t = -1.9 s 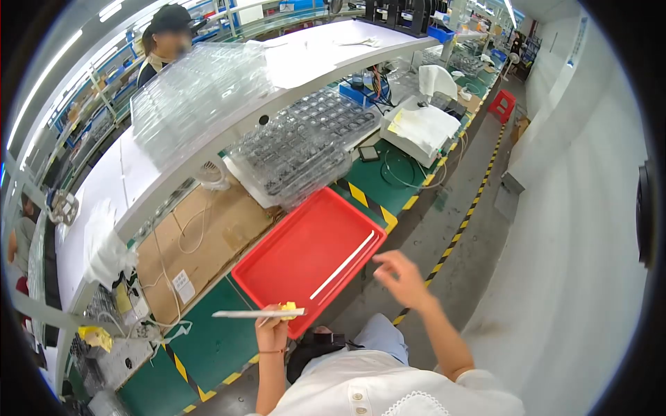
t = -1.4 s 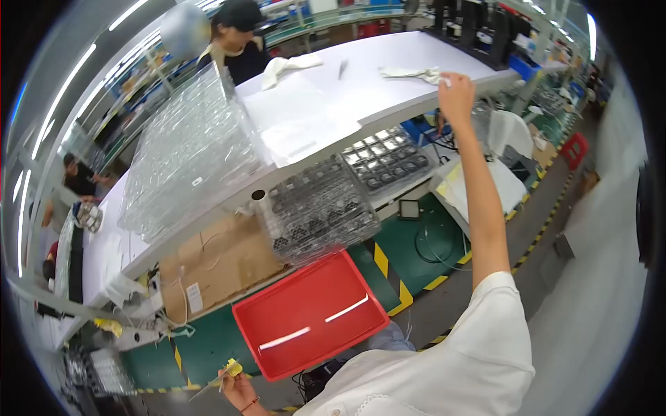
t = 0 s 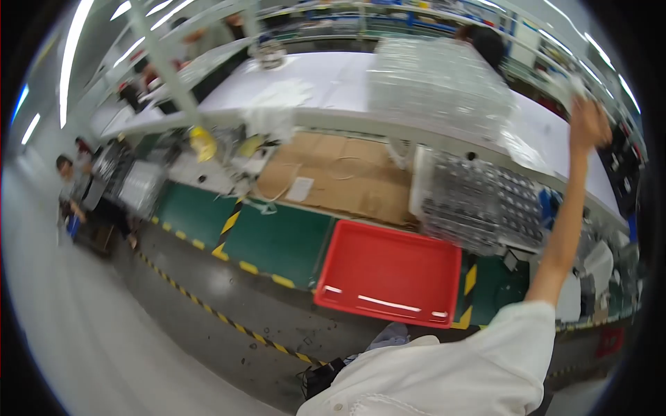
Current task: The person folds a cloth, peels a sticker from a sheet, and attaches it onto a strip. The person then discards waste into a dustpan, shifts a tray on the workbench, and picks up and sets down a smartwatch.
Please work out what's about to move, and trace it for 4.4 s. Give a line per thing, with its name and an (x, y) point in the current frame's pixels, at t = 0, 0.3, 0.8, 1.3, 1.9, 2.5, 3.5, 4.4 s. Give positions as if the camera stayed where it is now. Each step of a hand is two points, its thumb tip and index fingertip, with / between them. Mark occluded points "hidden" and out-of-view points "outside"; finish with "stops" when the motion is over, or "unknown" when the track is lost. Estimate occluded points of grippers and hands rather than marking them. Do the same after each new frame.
flat yellow and black strip with white back: hidden hidden (124, 356) (128, 366) (94, 314) (95, 251) (79, 254) (69, 246)
small yellow sticker scrap: hidden hidden (136, 346) (138, 358) (99, 307) (101, 245) (84, 249) (71, 245)
white cloth: (575, 92) (497, 215) hidden hidden (104, 260) (113, 151) (113, 151) (77, 189)
left hand: (229, 411)/(230, 412) (173, 367)/(178, 365) (132, 353)/(131, 351) (133, 362)/(133, 363) (98, 310)/(96, 308) (99, 248)/(98, 247) (82, 251)/(81, 250) (69, 245)/(70, 246)
right hand: (577, 103)/(579, 101) (538, 193)/(553, 170) (528, 164)/(536, 160) (326, 204)/(329, 196) (107, 242)/(106, 239) (109, 139)/(111, 132) (119, 146)/(120, 139) (76, 184)/(76, 181)

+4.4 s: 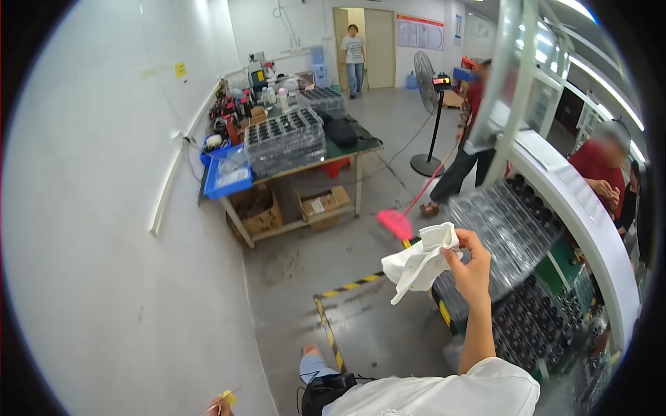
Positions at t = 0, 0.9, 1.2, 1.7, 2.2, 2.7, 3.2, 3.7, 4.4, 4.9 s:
flat yellow and black strip with white back: (221, 401) (297, 124) (293, 117) (286, 123) (338, 103) (402, 112) (450, 145) (457, 142) (460, 142) (484, 193)
small yellow sticker scrap: (229, 397) (306, 130) (302, 122) (294, 125) (342, 113) (404, 121) (448, 145) (455, 140) (455, 142) (480, 188)
white cloth: (421, 260) (431, 167) (435, 175) (412, 166) (444, 167) (466, 186) (480, 199) (491, 195) (485, 201) (492, 228)
left hand: (221, 398)/(221, 396) (301, 139)/(299, 137) (297, 131)/(296, 129) (289, 135)/(288, 132) (336, 118)/(336, 116) (398, 125)/(398, 123) (443, 151)/(443, 150) (452, 146)/(451, 146) (453, 146)/(452, 146) (478, 194)/(477, 194)
right hand: (447, 251)/(453, 236) (422, 130)/(431, 127) (422, 132)/(430, 131) (403, 127)/(409, 127) (444, 134)/(449, 134) (473, 156)/(476, 157) (488, 179)/(491, 181) (498, 177)/(500, 179) (493, 187)/(495, 191) (501, 215)/(501, 219)

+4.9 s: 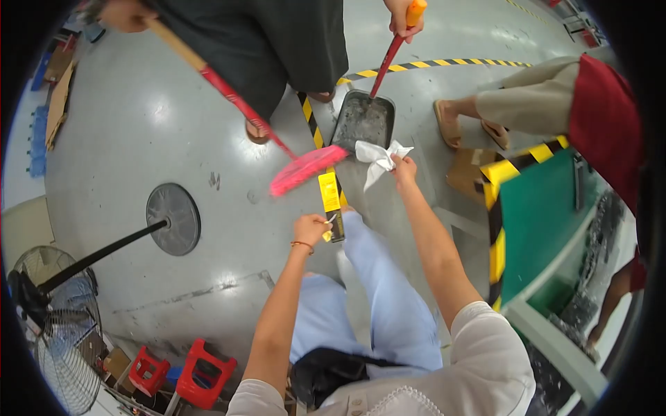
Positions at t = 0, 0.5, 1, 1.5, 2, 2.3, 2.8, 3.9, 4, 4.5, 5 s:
flat yellow and black strip with white back: (332, 205) (339, 115) (343, 110) (343, 110) (343, 110) (343, 110) hidden hidden hidden hidden hidden
small yellow sticker scrap: (327, 235) (323, 177) (319, 129) (336, 117) (333, 119) hidden hidden hidden hidden hidden hidden
white cloth: (379, 159) (350, 109) (350, 109) (350, 109) (350, 109) (350, 109) (350, 109) hidden hidden hidden hidden
left hand: (330, 225)/(324, 223) (353, 122)/(341, 128) (320, 135)/(320, 132) (336, 98)/(333, 98) (357, 240)/(355, 251) (306, 339)/(318, 342) outside outside outside (486, 405)/(489, 396) (531, 388)/(535, 382)
right hand: (391, 152)/(395, 153) (378, 200)/(378, 195) (369, 261)/(368, 258) (371, 247)/(370, 244) (382, 275)/(382, 265) (331, 394)/(341, 382) outside outside outside outside (513, 412)/(513, 411)

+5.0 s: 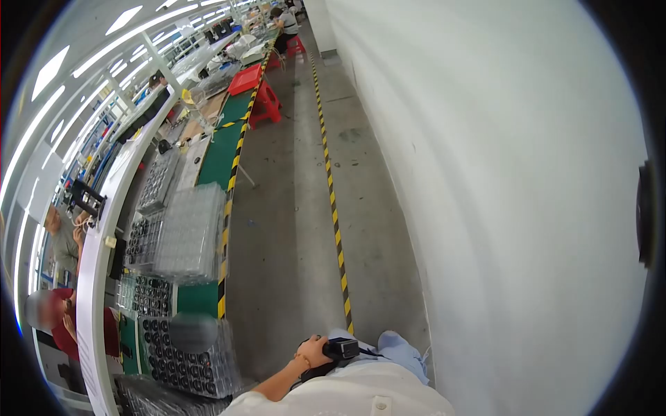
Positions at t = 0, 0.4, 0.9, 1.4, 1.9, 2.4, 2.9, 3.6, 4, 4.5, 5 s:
left hand: (332, 359)/(328, 344) (294, 279)/(285, 277) (277, 203)/(270, 210) (271, 130)/(266, 133) (272, 82)/(270, 84) (284, 58)/(283, 60) (270, 56)/(268, 60) (255, 70)/(252, 72) (251, 87)/(250, 91) stops
right hand: (431, 380)/(426, 380) (404, 278)/(400, 279) (357, 169)/(355, 170) (273, 42)/(270, 40) (269, 20)/(268, 21) (287, 12)/(285, 12) (274, 25)/(274, 25) (251, 61)/(250, 64) (246, 73)/(248, 77) stops

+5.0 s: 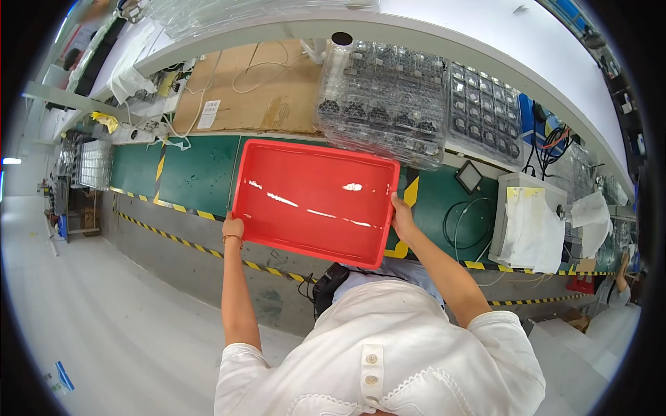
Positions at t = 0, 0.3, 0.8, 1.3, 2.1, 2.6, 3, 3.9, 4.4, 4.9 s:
red plastic tray: (314, 202) (325, 204) (342, 206) (362, 207) (388, 212) (397, 211) (400, 211) (356, 205) stops
left hand: (235, 221)/(231, 212) (243, 222)/(239, 213) (259, 225)/(252, 215) (279, 225)/(270, 217) (307, 231)/(297, 225) (315, 227)/(306, 226) (322, 226)/(309, 226) (242, 298)/(239, 294) (216, 332)/(215, 328) (174, 270)/(173, 264)
right hand: (394, 192)/(383, 198) (404, 195)/(393, 200) (422, 198)/(411, 202) (441, 199)/(428, 202) (464, 202)/(451, 206) (470, 204)/(457, 206) (473, 205)/(461, 204) (298, 187)/(299, 164) (120, 195)/(104, 175) (143, 43)/(142, 26)

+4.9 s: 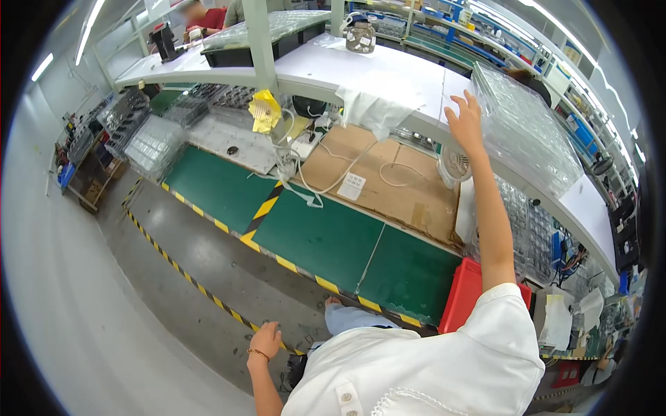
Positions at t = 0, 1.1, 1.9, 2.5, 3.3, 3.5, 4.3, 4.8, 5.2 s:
left hand: (279, 332)/(275, 324) (254, 256)/(257, 251) (215, 338)/(211, 336) (191, 322)/(189, 321) (201, 263)/(196, 259) (191, 272)/(185, 268) (159, 237)/(161, 234) (163, 201)/(168, 199) (174, 210)/(183, 204)
right hand: (449, 109)/(454, 94) (375, 215)/(378, 216) (305, 152)/(306, 151) (306, 171)/(307, 156) (325, 233)/(331, 220) (282, 186)/(286, 174) (233, 161)/(242, 145) stops

